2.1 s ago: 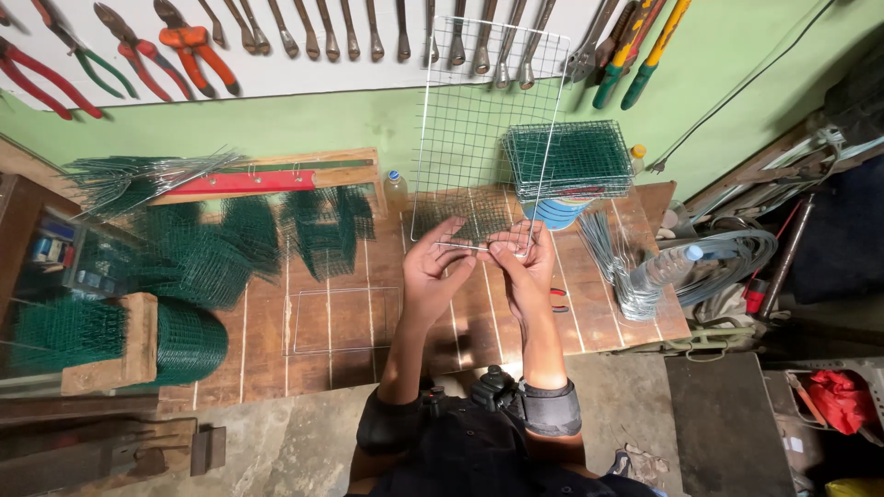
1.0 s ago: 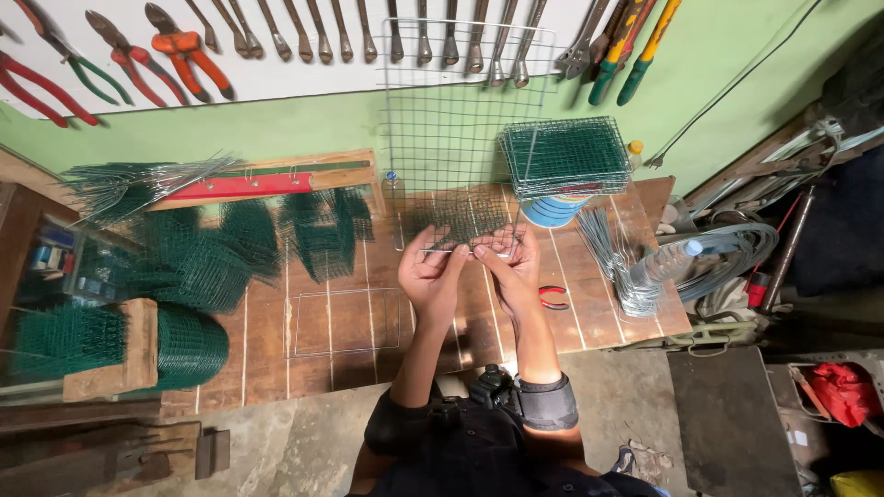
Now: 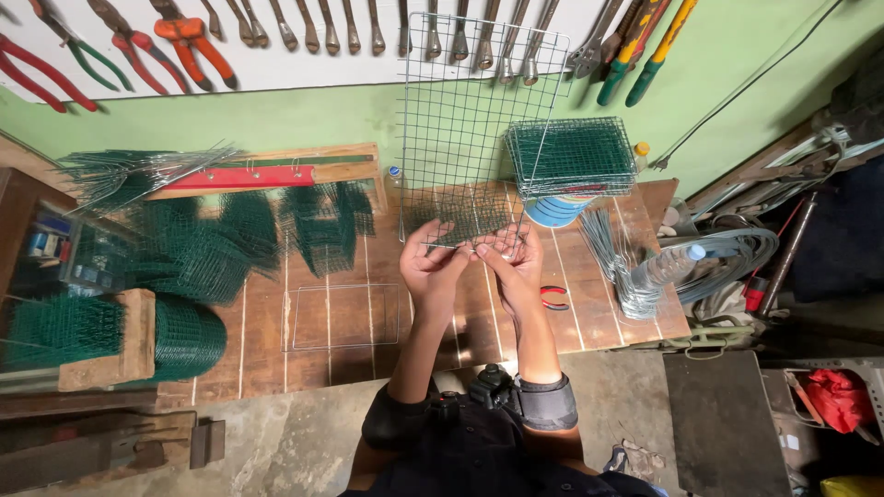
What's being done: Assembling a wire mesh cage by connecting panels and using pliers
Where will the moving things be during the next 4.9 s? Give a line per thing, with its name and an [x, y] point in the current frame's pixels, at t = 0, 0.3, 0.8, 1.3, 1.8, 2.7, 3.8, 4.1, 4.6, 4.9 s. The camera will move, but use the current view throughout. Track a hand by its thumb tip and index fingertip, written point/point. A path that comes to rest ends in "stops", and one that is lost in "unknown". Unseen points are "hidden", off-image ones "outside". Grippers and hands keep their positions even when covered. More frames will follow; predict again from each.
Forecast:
wire mesh panel with silver frame: [474, 135] [469, 137] [482, 147] [478, 146] [476, 141] [464, 146] [465, 151] [480, 148] [519, 141] [542, 144]
left hand: [463, 250]/[439, 221] [463, 248]/[441, 221] [438, 242]/[439, 217] [459, 264]/[445, 218] [448, 247]/[431, 218] [439, 247]/[429, 224] [440, 246]/[435, 219] [448, 258]/[450, 223] [487, 272]/[483, 225] [509, 263]/[500, 225]
right hand: [482, 248]/[504, 231] [482, 247]/[503, 230] [509, 238]/[524, 215] [511, 235]/[522, 211] [503, 237]/[519, 212] [495, 239]/[509, 216] [500, 234]/[512, 215] [513, 233]/[524, 213] [552, 235]/[563, 212] [579, 232]/[589, 209]

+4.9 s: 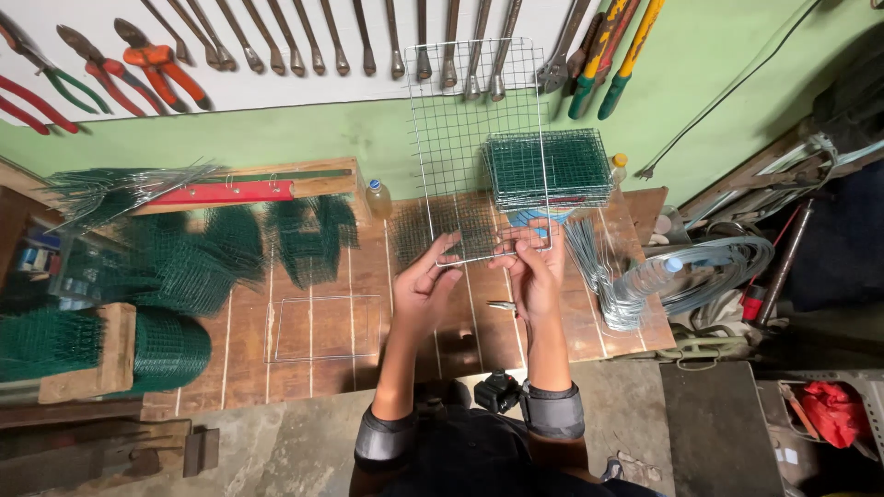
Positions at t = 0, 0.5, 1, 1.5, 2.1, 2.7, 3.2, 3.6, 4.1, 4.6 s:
wire mesh panel with silver frame: [483, 155] [508, 148] [505, 147] [523, 146] [515, 151] [507, 148] [494, 148] [498, 150] [501, 153] [509, 156]
left hand: [457, 273]/[447, 235] [478, 262]/[467, 235] [476, 260]/[466, 236] [487, 267]/[480, 233] [478, 275]/[480, 240] [469, 259]/[465, 234] [462, 262]/[462, 242] [463, 260]/[463, 242] [476, 261]/[468, 238] [480, 263]/[470, 235]
right hand: [522, 241]/[533, 218] [545, 244]/[558, 220] [546, 244]/[557, 222] [557, 242]/[571, 221] [550, 239]/[561, 216] [543, 241]/[556, 219] [537, 242]/[548, 220] [541, 240]/[552, 219] [548, 239]/[557, 218] [559, 239]/[568, 217]

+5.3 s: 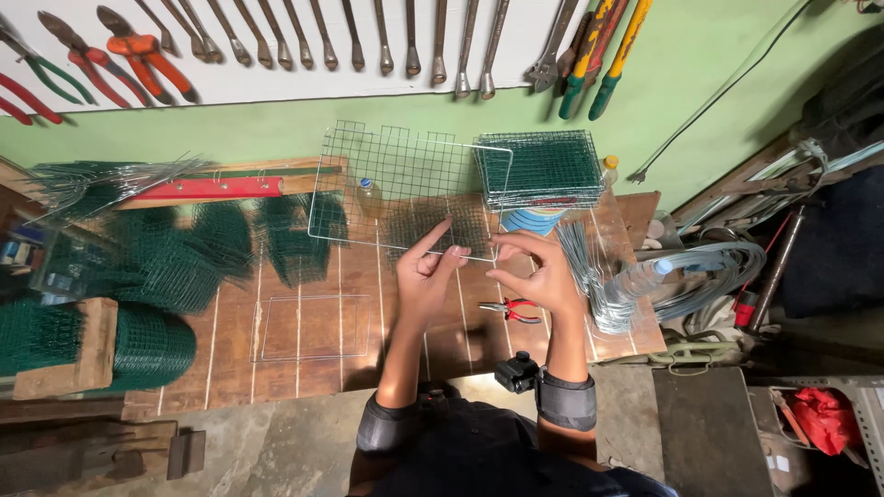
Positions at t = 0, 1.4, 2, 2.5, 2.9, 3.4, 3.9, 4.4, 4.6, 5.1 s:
wire mesh panel with silver frame: [409, 191] [357, 209] [315, 212] [304, 206] [308, 205] [298, 210] [306, 208] [325, 205] [321, 208] [311, 204]
left hand: [456, 251]/[447, 220] [424, 259]/[416, 234] [379, 265]/[370, 238] [360, 260]/[350, 230] [359, 259]/[350, 229] [361, 263]/[353, 239] [365, 261]/[354, 231] [380, 279]/[359, 231] [380, 280]/[352, 231] [368, 268]/[342, 230]
right hand: [490, 272]/[497, 234] [462, 263]/[476, 235] [411, 269]/[426, 243] [391, 268]/[409, 237] [392, 271]/[409, 251] [393, 266]/[423, 251] [405, 256]/[423, 237] [411, 259]/[419, 236] [406, 261]/[415, 235] [394, 261]/[403, 235]

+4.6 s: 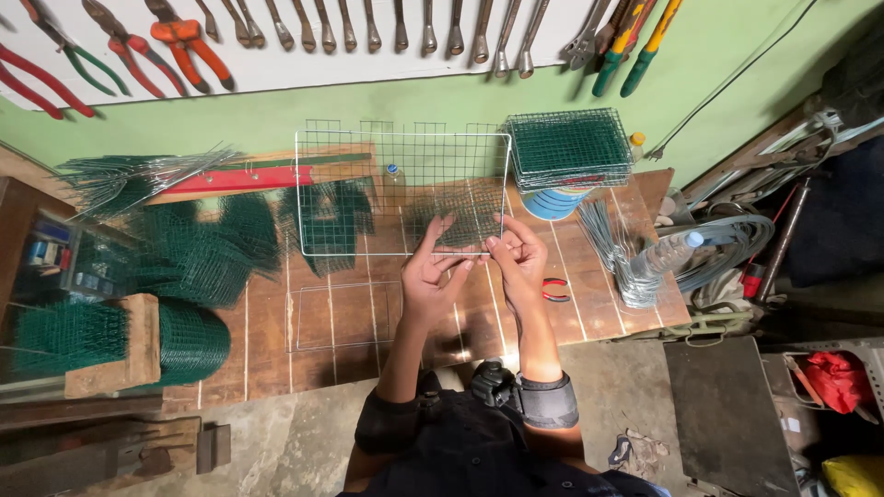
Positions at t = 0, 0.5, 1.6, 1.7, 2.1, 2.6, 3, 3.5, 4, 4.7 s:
left hand: [467, 262]/[438, 214] [453, 250]/[424, 214] [450, 253]/[428, 213] [452, 252]/[438, 217] [462, 256]/[451, 220] [457, 252]/[442, 221] [456, 256]/[440, 220] [460, 256]/[442, 221] [457, 256]/[437, 220] [447, 247]/[433, 224]

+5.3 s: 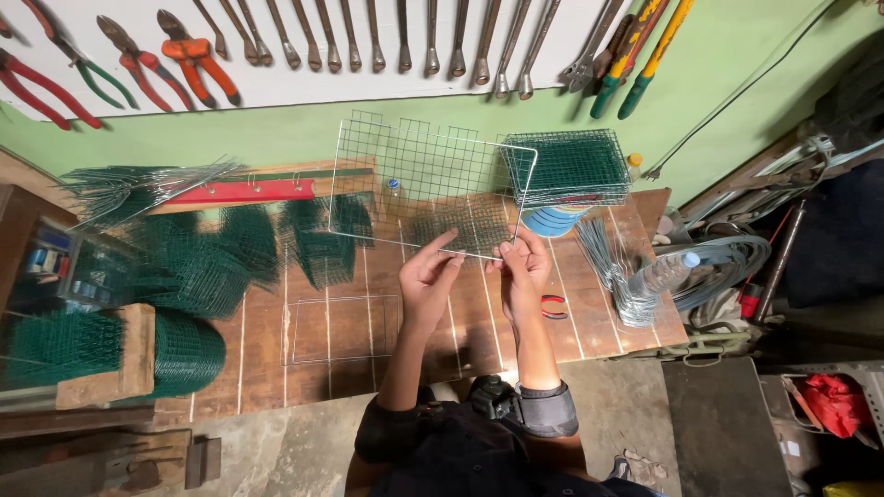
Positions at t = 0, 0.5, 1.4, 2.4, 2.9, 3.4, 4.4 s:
wire mesh panel with silver frame: [428, 188] [429, 190] [409, 196] [428, 190] [425, 194] [412, 202] [439, 196]
left hand: [459, 259]/[452, 231] [459, 262]/[448, 232] [438, 257]/[431, 237] [450, 259]/[439, 229] [445, 260]/[435, 232] [435, 261]/[423, 235] [452, 259]/[442, 234]
right hand: [505, 246]/[510, 226] [507, 245]/[513, 226] [486, 253]/[493, 233] [509, 247]/[513, 228] [503, 252]/[508, 233] [494, 255]/[499, 236] [519, 249]/[525, 229]

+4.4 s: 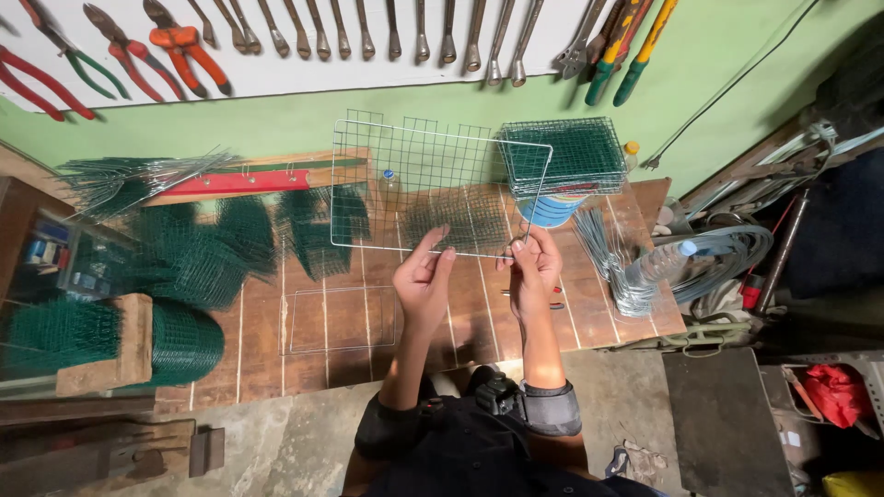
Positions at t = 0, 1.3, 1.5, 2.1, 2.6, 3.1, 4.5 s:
wire mesh panel with silver frame: [437, 189] [456, 185] [455, 185] [438, 190] [436, 195] [473, 195] [475, 197]
right hand: [518, 243]/[523, 223] [533, 240]/[540, 221] [533, 240]/[540, 221] [518, 243]/[525, 226] [517, 244]/[522, 225] [497, 245]/[509, 217] [497, 245]/[506, 223]

